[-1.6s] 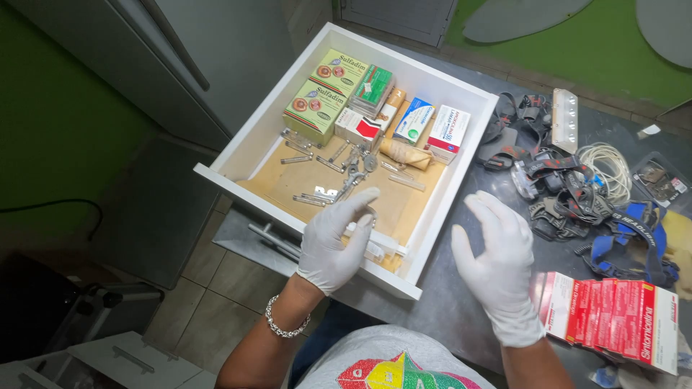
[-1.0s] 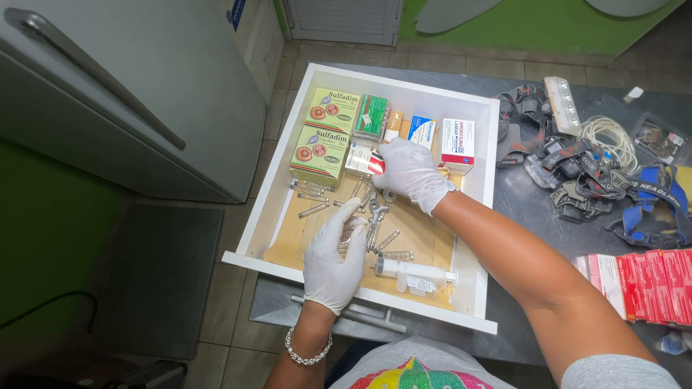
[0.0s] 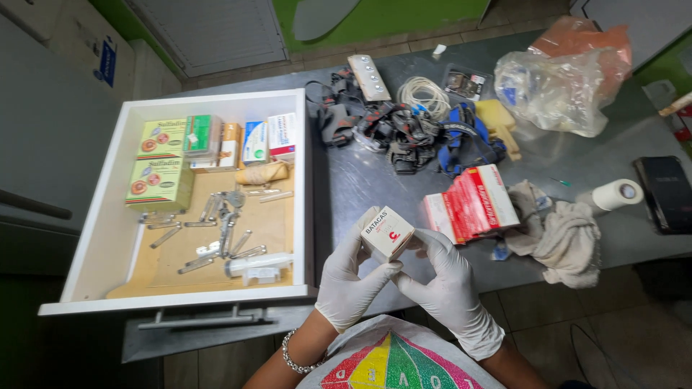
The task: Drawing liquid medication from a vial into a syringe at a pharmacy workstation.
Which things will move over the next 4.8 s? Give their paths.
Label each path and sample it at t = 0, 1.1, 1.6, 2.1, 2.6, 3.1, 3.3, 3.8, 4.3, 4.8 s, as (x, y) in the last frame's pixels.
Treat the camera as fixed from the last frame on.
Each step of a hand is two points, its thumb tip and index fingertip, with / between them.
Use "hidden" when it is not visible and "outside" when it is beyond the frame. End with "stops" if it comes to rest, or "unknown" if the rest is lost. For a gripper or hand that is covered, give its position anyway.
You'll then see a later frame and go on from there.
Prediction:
small white and red Batacas carton: (387, 233) (587, 246) (592, 251) (609, 253) (582, 246) (592, 260) (618, 264) (612, 255) (607, 230) (606, 233)
crumpled off-white cloth: (556, 236) (560, 219) (562, 220) (564, 224) (568, 224) (563, 215) (573, 224) (583, 227) (573, 226) (584, 216)
left hand: (398, 265)/(374, 211) (563, 264)/(562, 233) (564, 263)/(564, 233) (578, 258)/(566, 235) (550, 226)/(555, 229) (550, 239)/(555, 240) (575, 255)/(572, 243) (578, 261)/(572, 228) (577, 212)/(566, 208) (594, 264)/(572, 223)
right hand: (394, 271)/(407, 232) (571, 249)/(572, 244) (570, 243)/(569, 237) (614, 234)/(632, 219) (586, 249)/(588, 246) (595, 231)/(597, 226) (631, 240)/(630, 235) (629, 240)/(626, 238) (583, 244)/(581, 245) (605, 215)/(594, 210)

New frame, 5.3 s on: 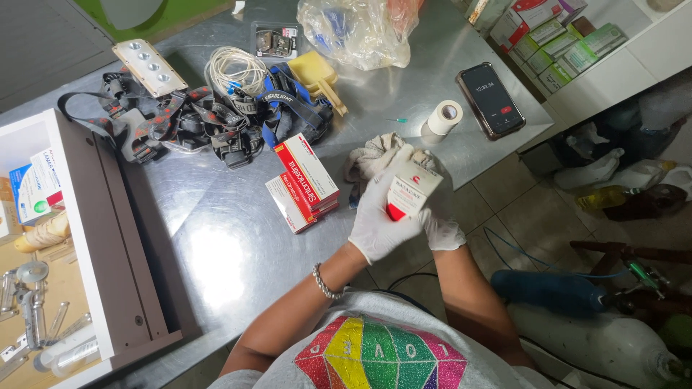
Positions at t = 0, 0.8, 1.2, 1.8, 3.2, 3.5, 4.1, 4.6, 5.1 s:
small white and red Batacas carton: (411, 191) (200, 274) (184, 284) (173, 286) (162, 276) (150, 274) (158, 276) (146, 273) (146, 282)
crumpled off-white cloth: (381, 159) (379, 175) stops
glass medication vial: hidden hidden hidden (182, 278) (186, 216) (210, 216) (226, 216) stops
left hand: (437, 214)/(408, 150) (235, 280)/(183, 242) (214, 294)/(158, 253) (200, 292)/(130, 265) (193, 285)/(133, 254) (179, 283)/(134, 266) (175, 284)/(126, 266) (186, 281)/(133, 260) (181, 286)/(127, 269)
right hand: (415, 166)/(407, 165) (212, 277)/(193, 264) (182, 277)/(158, 254) (166, 269)/(145, 287) (167, 221)/(158, 200) (197, 219)/(185, 206) (212, 221)/(205, 205) (143, 312)/(135, 306) (150, 274)/(126, 254)

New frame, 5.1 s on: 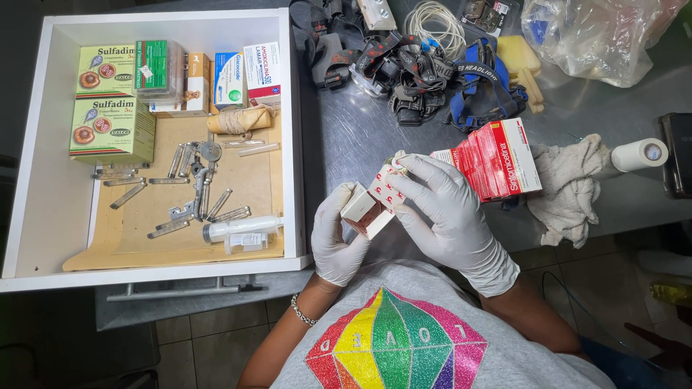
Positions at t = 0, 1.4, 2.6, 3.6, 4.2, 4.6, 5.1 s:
small white and red Batacas carton: (370, 209) (381, 200) (382, 203) (380, 202) (381, 201) (381, 201) (372, 190)
left hand: (380, 223)/(344, 189) (377, 219)/(369, 193) (375, 230)/(363, 185) (374, 229)/(363, 185) (374, 227)/(364, 184) (377, 227)/(365, 184) (379, 223)/(358, 182)
right hand: (394, 205)/(384, 178) (381, 175)/(371, 192) (423, 180)/(396, 169) (413, 178)/(388, 161) (411, 176)/(383, 160) (405, 176)/(381, 159) (414, 165)/(390, 147)

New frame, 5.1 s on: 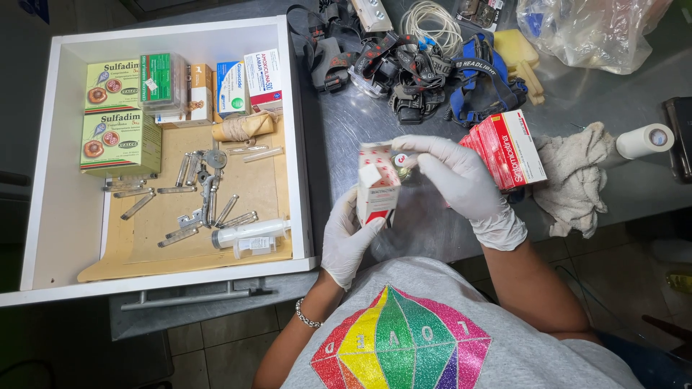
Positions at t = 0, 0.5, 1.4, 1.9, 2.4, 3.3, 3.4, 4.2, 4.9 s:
small white and red Batacas carton: (377, 188) (354, 183) (357, 186) (362, 186) (358, 182) (353, 185) (353, 185) hidden hidden
glass medication vial: (402, 165) (397, 166) (425, 176) (433, 181) (433, 182) (411, 198) (408, 200) (372, 196) (373, 198)
left hand: (386, 221)/(364, 181) (380, 211)/(351, 185) (376, 210)/(348, 181) (380, 206)/(354, 175) (367, 201)/(340, 173) (415, 232)/(387, 180) (407, 227)/(376, 176) (355, 185)/(361, 151) (358, 187)/(367, 155)
right hand: (418, 161)/(394, 143) (398, 165)/(395, 149) (439, 149)/(425, 134) (445, 156)/(429, 131) (446, 154)/(429, 132) (429, 163)/(434, 169) (431, 162)/(437, 172) (393, 200)/(386, 191) (396, 206)/(389, 199)

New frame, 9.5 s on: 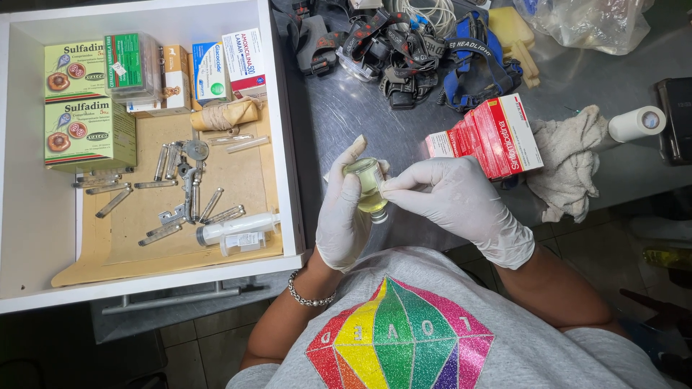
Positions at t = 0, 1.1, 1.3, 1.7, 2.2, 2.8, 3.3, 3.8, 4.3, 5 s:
left hand: (352, 173)/(360, 140) (354, 175)/(359, 141) (355, 175)/(358, 140) (353, 172)/(358, 139) (354, 171)/(360, 138) (355, 172)/(360, 139) (356, 171)/(359, 138) (360, 172)/(361, 137) (356, 171)/(360, 137) (353, 176)/(344, 143)

